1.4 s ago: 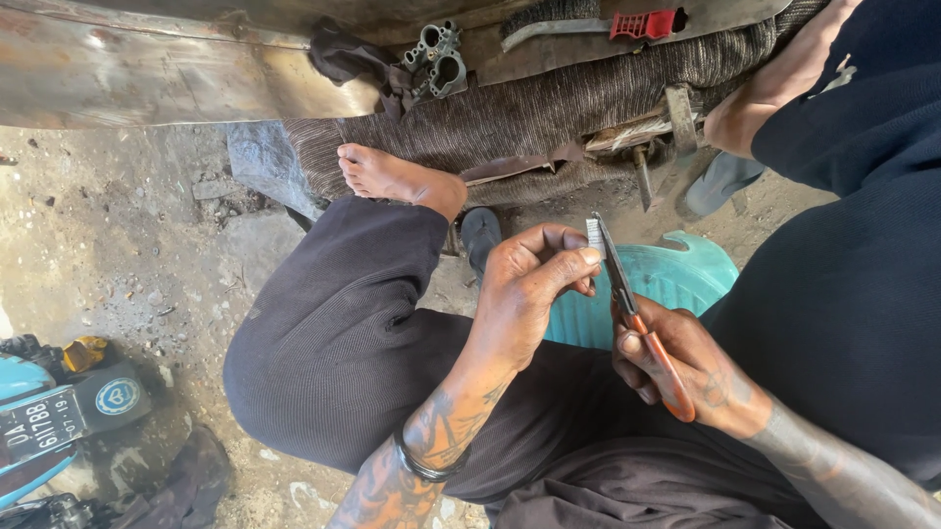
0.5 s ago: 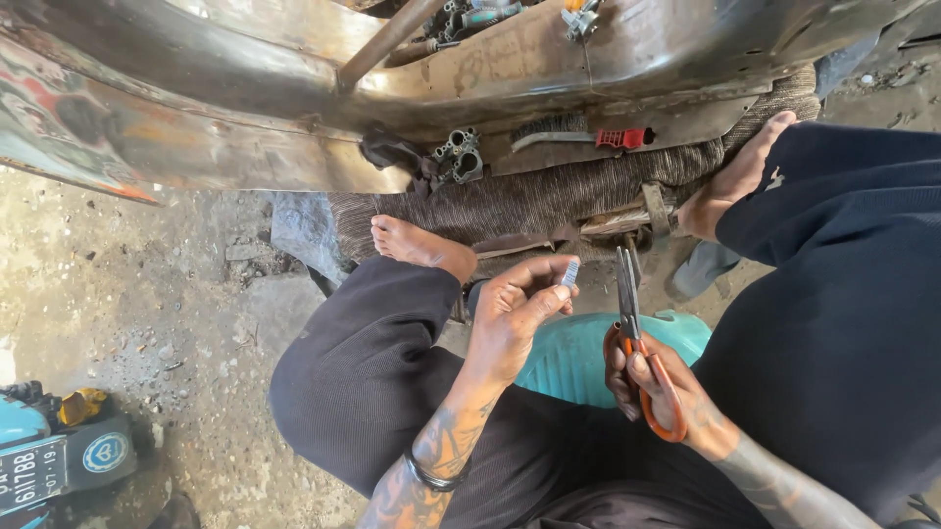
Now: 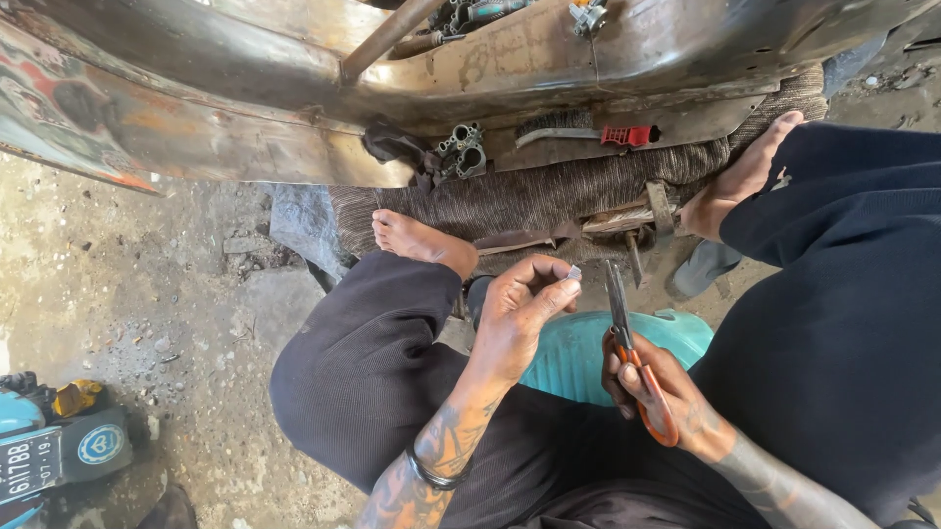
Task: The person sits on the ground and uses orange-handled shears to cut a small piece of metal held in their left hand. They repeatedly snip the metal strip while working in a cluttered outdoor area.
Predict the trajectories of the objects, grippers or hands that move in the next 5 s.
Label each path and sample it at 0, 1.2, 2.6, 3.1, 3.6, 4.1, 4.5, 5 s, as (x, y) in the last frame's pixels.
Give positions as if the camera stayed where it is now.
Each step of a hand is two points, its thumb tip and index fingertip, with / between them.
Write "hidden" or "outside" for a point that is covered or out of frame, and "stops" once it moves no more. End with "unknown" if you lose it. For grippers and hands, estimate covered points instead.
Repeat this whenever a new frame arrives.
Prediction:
small silver metal strip: (573, 273) (589, 282) (594, 289) (595, 289) (593, 290) (589, 293) (586, 295) (599, 288)
left hand: (573, 284)/(575, 282) (588, 291)/(587, 294) (597, 299)/(596, 300) (596, 299)/(595, 301) (594, 300)/(593, 302) (590, 302)/(588, 307) (588, 304)/(584, 312) (599, 301)/(598, 301)
right hand: (622, 365)/(614, 375) (612, 371)/(610, 377) (610, 366)/(620, 381) (611, 366)/(612, 378) (610, 366)/(621, 384) (613, 370)/(630, 387) (618, 373)/(634, 388) (615, 361)/(630, 381)

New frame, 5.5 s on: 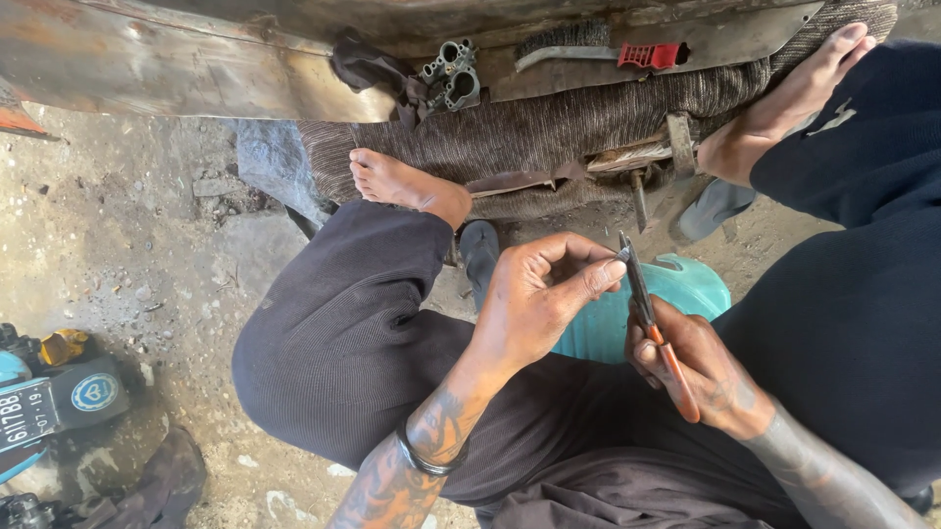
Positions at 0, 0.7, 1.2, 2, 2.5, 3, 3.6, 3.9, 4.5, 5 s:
orange-handled shears: (650, 326) (652, 324) (652, 326) (657, 330) (657, 334) (663, 339) (672, 335) stops
small silver metal strip: (623, 254) (629, 252) (629, 255) (629, 264) (623, 268) (611, 276) (615, 266) (609, 263) (601, 268) (600, 268)
left hand: (620, 266)/(618, 273) (625, 263)/(623, 259) (623, 265)/(623, 264) (622, 275)/(620, 281) (620, 278)/(618, 284) (606, 285)/(608, 287) (619, 278)/(614, 280) (615, 271)/(605, 282) (609, 276)/(600, 287) (609, 275)/(597, 285)
right hand: (636, 341)/(644, 356) (632, 337)/(627, 348) (634, 341)/(629, 354) (637, 346)/(649, 359) (642, 353)/(660, 369) (649, 359)/(673, 372) (658, 350)/(673, 365) (654, 352)/(673, 365) (651, 355)/(678, 368) (656, 357)/(685, 370)

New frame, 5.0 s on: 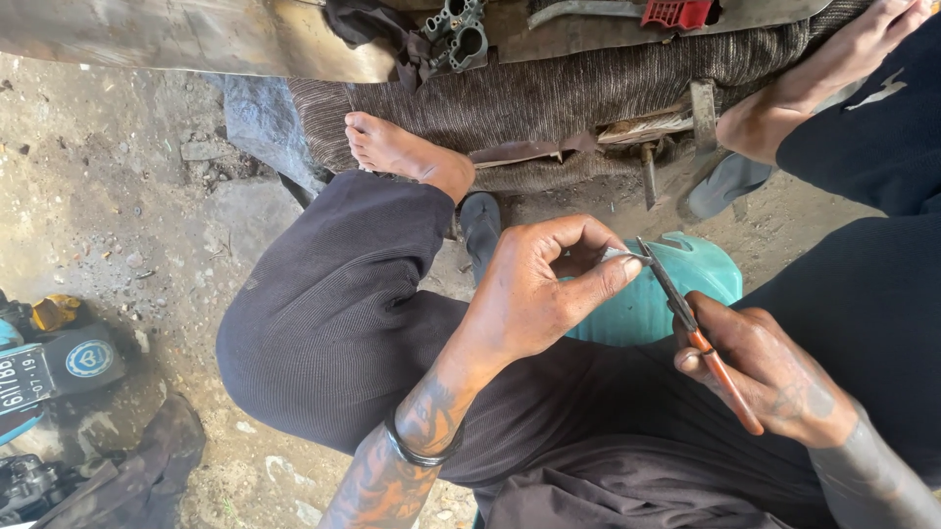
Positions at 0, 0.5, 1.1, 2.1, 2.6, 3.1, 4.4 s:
orange-handled shears: (691, 329) (691, 331) (691, 332) (723, 297) (722, 297) (931, 260) (833, 224)
small silver metal strip: (625, 254) (620, 245) (625, 240) (611, 254) (627, 248) (673, 278) (683, 280)
left hand: (636, 262)/(621, 273) (637, 258)/(623, 265) (640, 254)/(630, 257) (631, 268)/(618, 267) (630, 280)/(625, 266) (659, 303)/(672, 257) (688, 302)/(682, 286)
right hand: (673, 348)/(703, 362) (673, 350)/(707, 363) (679, 353)/(705, 372) (726, 324)/(691, 333) (718, 328)/(690, 331) (752, 294)/(810, 285) (688, 274)/(756, 246)

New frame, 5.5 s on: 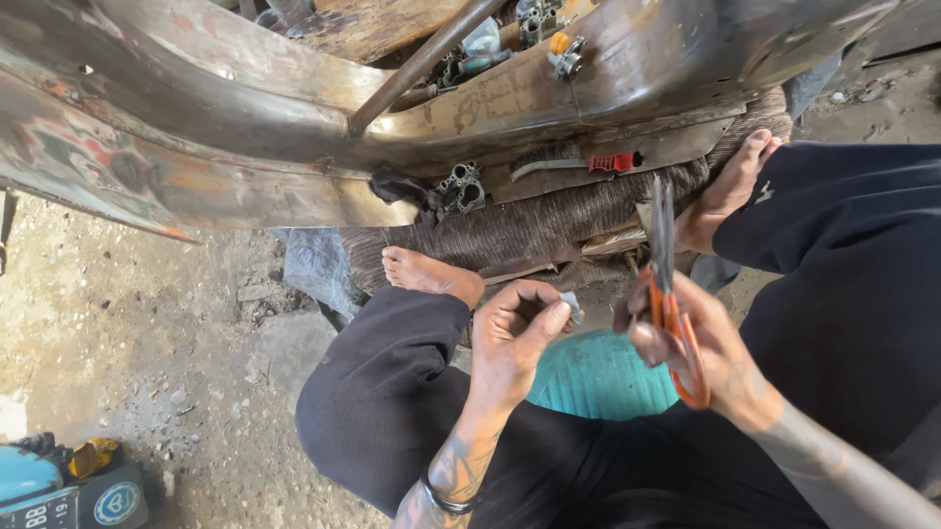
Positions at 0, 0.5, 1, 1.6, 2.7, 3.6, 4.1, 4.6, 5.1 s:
orange-handled shears: (666, 294) (607, 357) (605, 361) (603, 361) (609, 363) (609, 361) (609, 361) (613, 363) (607, 358)
small silver metal strip: (569, 301) (566, 301) (561, 301) (556, 298) (555, 296) (551, 292) (549, 294) (550, 298) (561, 300)
left hand: (573, 308)/(568, 305) (561, 311)/(558, 309) (556, 306)/(551, 305) (550, 303)/(546, 305) (550, 304)/(547, 302) (547, 300)/(545, 302) (546, 297)/(544, 304) (548, 300)/(545, 306) (557, 306)/(552, 309)
right hand: (622, 337)/(624, 314) (588, 393)/(609, 388) (586, 396)/(603, 390) (581, 391)/(602, 386) (591, 383)/(613, 388) (594, 378)/(617, 392) (592, 374)/(616, 395) (599, 383)/(620, 400) (595, 375)/(614, 395)

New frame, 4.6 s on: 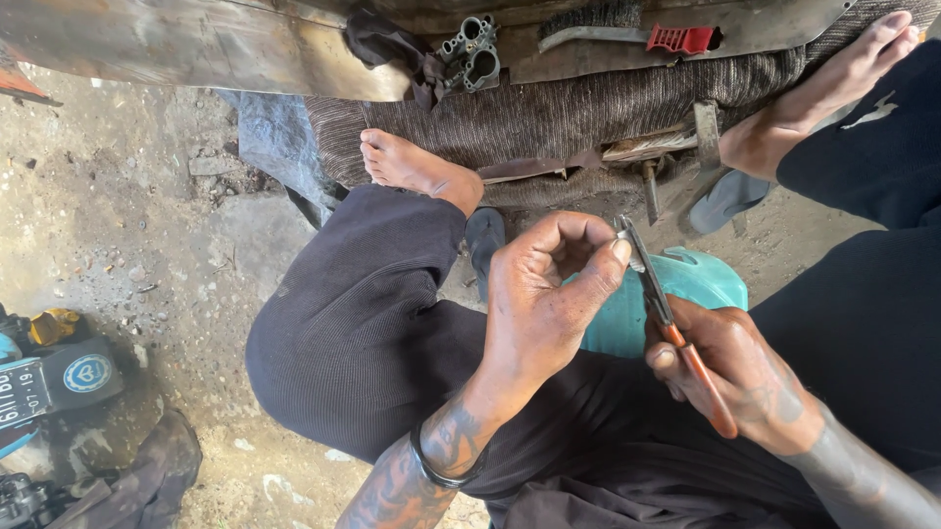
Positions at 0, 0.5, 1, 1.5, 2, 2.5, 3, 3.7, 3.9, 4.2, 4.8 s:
orange-handled shears: (670, 325) (676, 325) (676, 323) (679, 326) (681, 322) (679, 320) (832, 259) (795, 252) (842, 225) (820, 241) (841, 237)
small silver metal strip: (626, 245) (639, 250) (640, 254) (643, 256) (648, 262) (649, 265) (672, 270) (698, 285) (711, 281) (710, 276) (717, 287)
left hand: (622, 249)/(615, 257) (632, 257)/(623, 261) (632, 257)/(623, 257) (633, 260)/(625, 260) (641, 266)/(633, 266) (641, 264)/(635, 265) (662, 275)/(653, 269) (691, 284)/(682, 286) (694, 289)/(682, 294) (694, 285)/(679, 294) (705, 301)/(694, 302)
right hand: (650, 348)/(671, 369) (666, 354)/(670, 367) (657, 347)/(679, 365) (671, 355)/(675, 366) (672, 350)/(680, 358) (653, 343)/(682, 362) (695, 291)/(744, 297) (706, 292)/(742, 272) (730, 275)/(794, 264) (717, 288)/(787, 277) (730, 279)/(799, 266)

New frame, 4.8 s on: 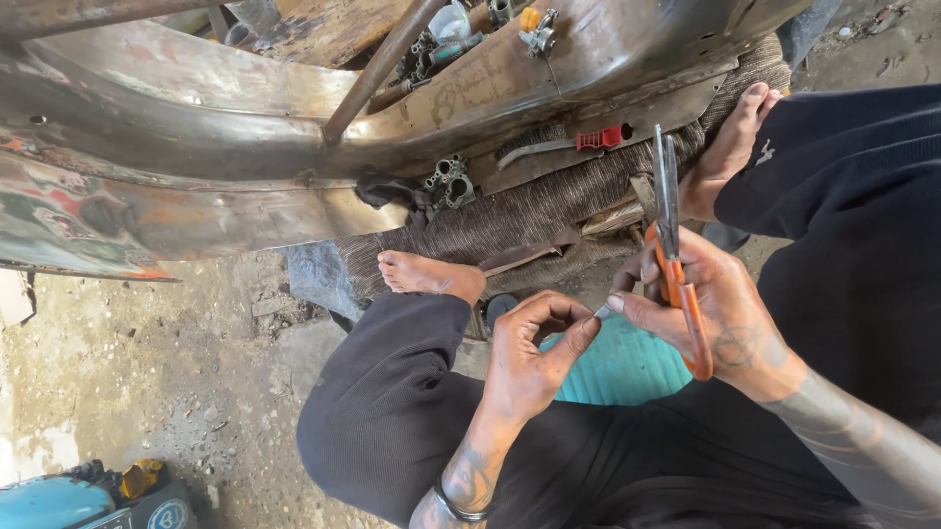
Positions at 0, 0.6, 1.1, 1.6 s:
orange-handled shears: (670, 259) (668, 261) (704, 235) (673, 264)
left hand: (597, 322)/(594, 325) (579, 329)/(577, 333) (592, 323)/(581, 338) (595, 325)/(596, 326)
right hand: (613, 303)/(652, 284) (607, 314)/(648, 290) (628, 288)/(674, 267) (611, 307)/(650, 285)

